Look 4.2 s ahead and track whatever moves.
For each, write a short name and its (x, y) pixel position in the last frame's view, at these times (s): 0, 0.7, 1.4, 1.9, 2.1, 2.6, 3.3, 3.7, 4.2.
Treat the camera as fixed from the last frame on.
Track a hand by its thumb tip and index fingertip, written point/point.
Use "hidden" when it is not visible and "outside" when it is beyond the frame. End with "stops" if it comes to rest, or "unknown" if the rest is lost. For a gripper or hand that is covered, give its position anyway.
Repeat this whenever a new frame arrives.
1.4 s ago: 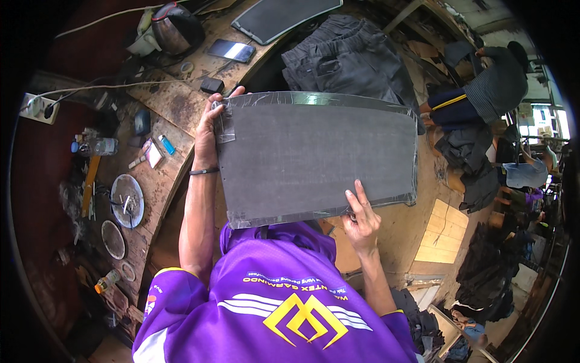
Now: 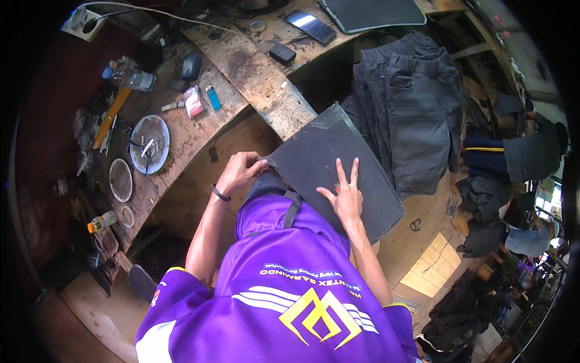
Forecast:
dark gray template board with taped edges: (333, 172) (333, 172) (321, 166) (318, 167) (316, 169) (321, 167) (321, 167) (321, 167) (329, 174)
red and silver utility knife: (337, 188) (338, 178) (230, 95) (227, 91) stops
small white chalk-like stick: (179, 104) (179, 104) (179, 104) (179, 104) (179, 104) (198, 107) (229, 114) (299, 163) (291, 179)
small beige chalk-like stick: (169, 107) (169, 107) (169, 107) (169, 107) (169, 107) (169, 107) (170, 99) (163, 88) (163, 88)
left hand: (265, 162)/(261, 168) (258, 166)/(258, 166) (271, 170)/(274, 170) (279, 173)/(277, 171) (280, 174)/(279, 174) (248, 162)/(240, 154) (164, 88)/(162, 91) (266, 157)/(259, 144) (270, 174)/(269, 177)
right hand: (319, 191)/(339, 159) (325, 181)/(342, 161) (226, 93)/(228, 76) (225, 89)/(220, 74) (254, 111)/(255, 94) (185, 109)/(185, 102) (231, 119)/(233, 112) (298, 164)/(300, 162) (289, 180)/(290, 174)

